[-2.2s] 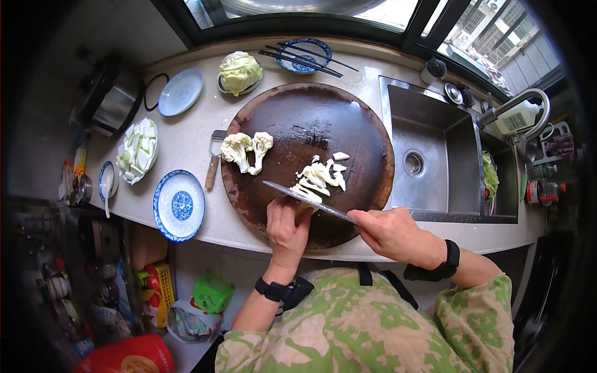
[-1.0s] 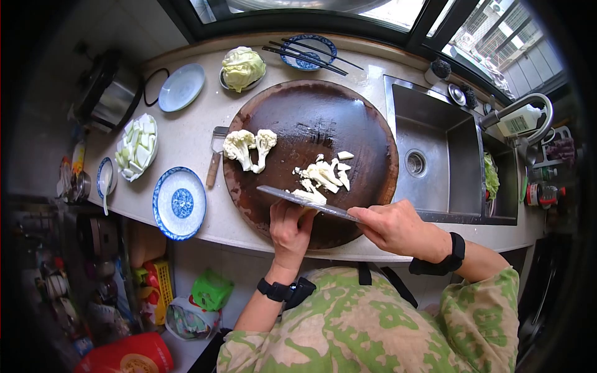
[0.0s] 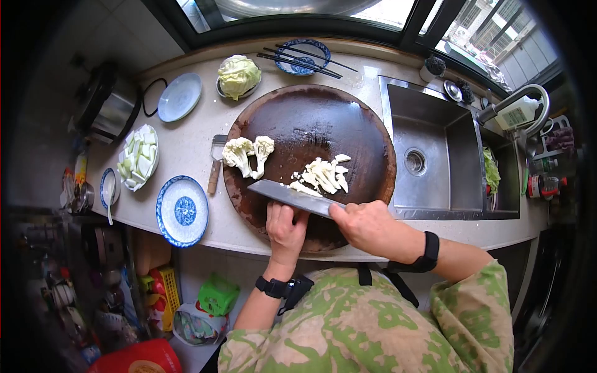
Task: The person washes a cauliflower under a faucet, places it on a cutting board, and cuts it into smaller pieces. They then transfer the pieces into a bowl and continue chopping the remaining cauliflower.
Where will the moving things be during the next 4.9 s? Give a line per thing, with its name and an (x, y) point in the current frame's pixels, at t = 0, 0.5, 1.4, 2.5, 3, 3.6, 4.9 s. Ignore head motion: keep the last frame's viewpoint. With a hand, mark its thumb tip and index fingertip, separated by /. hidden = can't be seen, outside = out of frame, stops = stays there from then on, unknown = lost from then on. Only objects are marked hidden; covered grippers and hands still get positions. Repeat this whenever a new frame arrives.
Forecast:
cleaver with wooden handle: (297, 199) (307, 178) (302, 191) (286, 199) (288, 193) (288, 195) (281, 201)
cauliflower chunk: (300, 211) (305, 199) (305, 200) (302, 212) (303, 202) (302, 205) hidden
right hand: (346, 223)/(339, 212) (351, 213)/(349, 202) (347, 221)/(350, 214) (341, 218)/(340, 212) (339, 218)/(343, 213) (336, 216)/(342, 212) (332, 217)/(335, 213)

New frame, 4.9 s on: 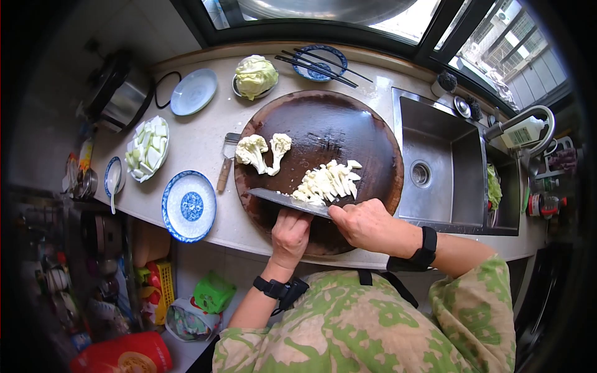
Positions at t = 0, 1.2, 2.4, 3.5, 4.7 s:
cleaver with wooden handle: (293, 203) (308, 203) (321, 193) (384, 179) (351, 194)
left hand: (307, 219)/(311, 214) (303, 222)/(305, 220) (304, 212)/(308, 207) (289, 183)/(293, 174) (294, 195)/(296, 184)
right hand: (342, 223)/(345, 219) (348, 228)/(355, 224) (360, 226)/(366, 222) (400, 206)/(402, 217) (332, 297)/(342, 296)

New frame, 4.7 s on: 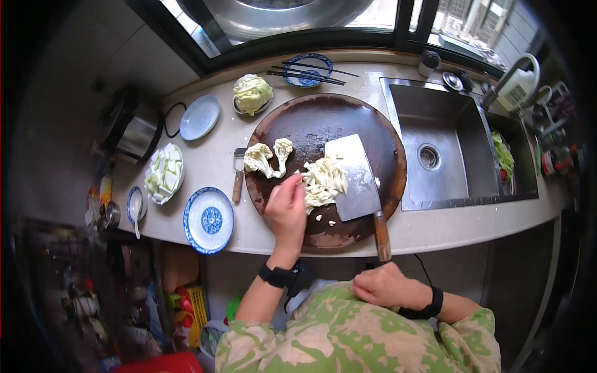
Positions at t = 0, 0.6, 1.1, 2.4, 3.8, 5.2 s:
metal-edged cabinet door: hidden (293, 247) (344, 274) (365, 291) stops
dark gray cabinet door: hidden hidden (283, 246) (283, 246) hidden (201, 292)
left hand: (300, 189)/(300, 179) (229, 266)/(232, 262) (283, 261)/(281, 255) (213, 209)/(217, 210) (205, 243)/(209, 240) (187, 297)/(187, 301)
right hand: (352, 286)/(363, 284) (282, 252)/(284, 240) (330, 325)/(343, 321) (353, 336)/(362, 332) (262, 248)/(266, 238) (317, 331)/(319, 317)

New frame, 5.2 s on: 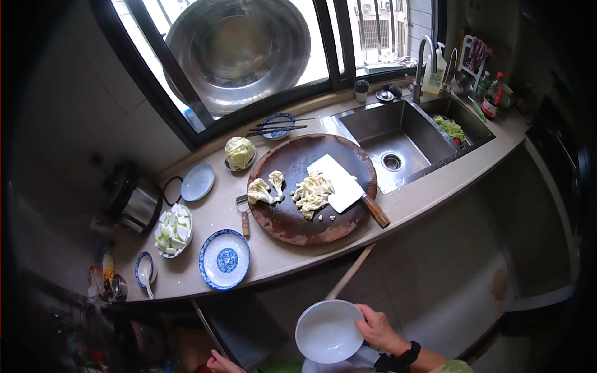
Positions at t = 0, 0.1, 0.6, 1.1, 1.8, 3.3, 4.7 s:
cleaver with wooden handle: (339, 185) (339, 185) (339, 185) (339, 185) (344, 185) (319, 126) (330, 192)
large white bowl: (329, 332) (345, 322) (372, 169) (308, 140) (300, 139) stops
chopped cauliflower pieces: (312, 194) (312, 194) (312, 194) (312, 194) (320, 186) (302, 144) (302, 144)
metal-edged cabinet door: (350, 275) (327, 280) hidden hidden hidden hidden hidden
left hand: (213, 349)/(214, 355) (214, 349)/(221, 354) (274, 289)/(265, 283) (306, 213)/(290, 198) (331, 188)/(305, 176) (320, 132)/(305, 120) (320, 200)/(309, 187)
right hand: (359, 319)/(355, 306) (375, 308)/(370, 295) (405, 173)/(399, 159) (331, 141)/(331, 136) (371, 199)/(368, 182) (339, 146)/(341, 140) (359, 200)/(366, 192)

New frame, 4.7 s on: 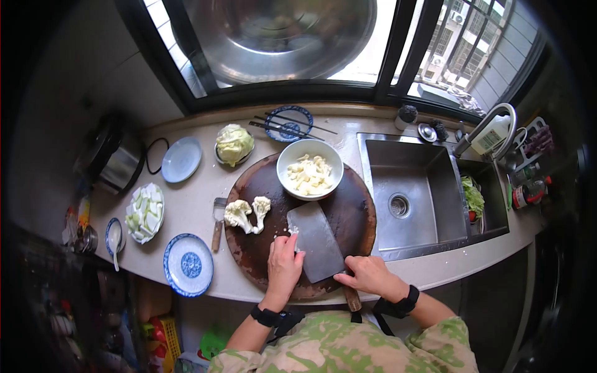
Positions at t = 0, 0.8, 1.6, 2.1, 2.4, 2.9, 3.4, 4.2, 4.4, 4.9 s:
cleaver with wooden handle: (317, 244) (318, 245) (318, 245) (332, 257) (359, 246) (309, 266) (301, 258) (305, 257) (313, 254) (304, 252)
small cauliflower floret: (261, 209) (261, 209) (261, 209) (267, 205) (304, 260) (305, 260) (313, 268) (318, 265) stops
large cauliflower floret: (238, 214) (238, 214) (238, 214) (238, 214) (260, 239) (266, 232) stops
left hand: (302, 254)/(295, 235) (275, 215)/(275, 206) (298, 208)/(298, 204) (261, 219)/(259, 206) (292, 267)/(299, 259) (314, 273)/(308, 261) (309, 278)/(306, 269) (317, 270)/(314, 262) stops
right hand: (342, 273)/(354, 265) (332, 125)/(330, 123) (346, 271)/(351, 255) (356, 293)/(358, 280) (377, 290)/(378, 278) (352, 280)/(344, 270) (348, 263)/(342, 257) (351, 265)/(344, 259) (357, 265)/(349, 257) (347, 262)/(342, 255)

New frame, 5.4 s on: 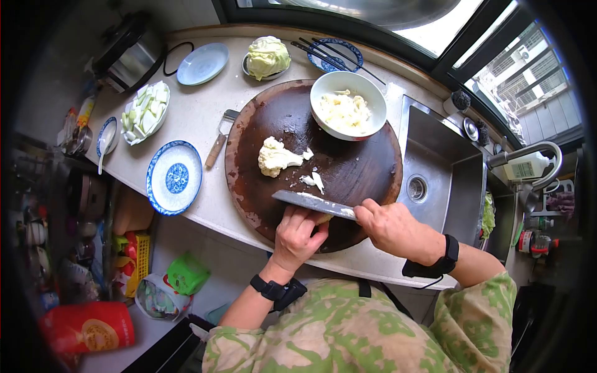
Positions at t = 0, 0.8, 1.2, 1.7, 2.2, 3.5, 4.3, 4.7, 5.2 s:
cleaver with wooden handle: (317, 204) (324, 209) (319, 195) (316, 203) (340, 211) (327, 220) (349, 189) (363, 195) (366, 209)
small cauliflower floret: (321, 217) (323, 217) (322, 212) (323, 215) (327, 209) (323, 207) (328, 194) (347, 181) (347, 181)
left hand: (320, 223)/(322, 211) (319, 223)/(323, 214) (319, 224)/(320, 214) (318, 223)/(319, 217) (325, 219)/(327, 215) (316, 229)/(319, 227) (324, 208)/(324, 201) (404, 253)/(394, 202) (282, 167)/(289, 148)
right hand: (372, 225)/(367, 218) (379, 226)/(376, 221) (365, 222)/(366, 215) (366, 225)/(368, 219) (379, 235)/(386, 229) (378, 240)/(375, 234) (396, 219)/(392, 211) (401, 213)/(408, 214) (405, 235)/(406, 230)

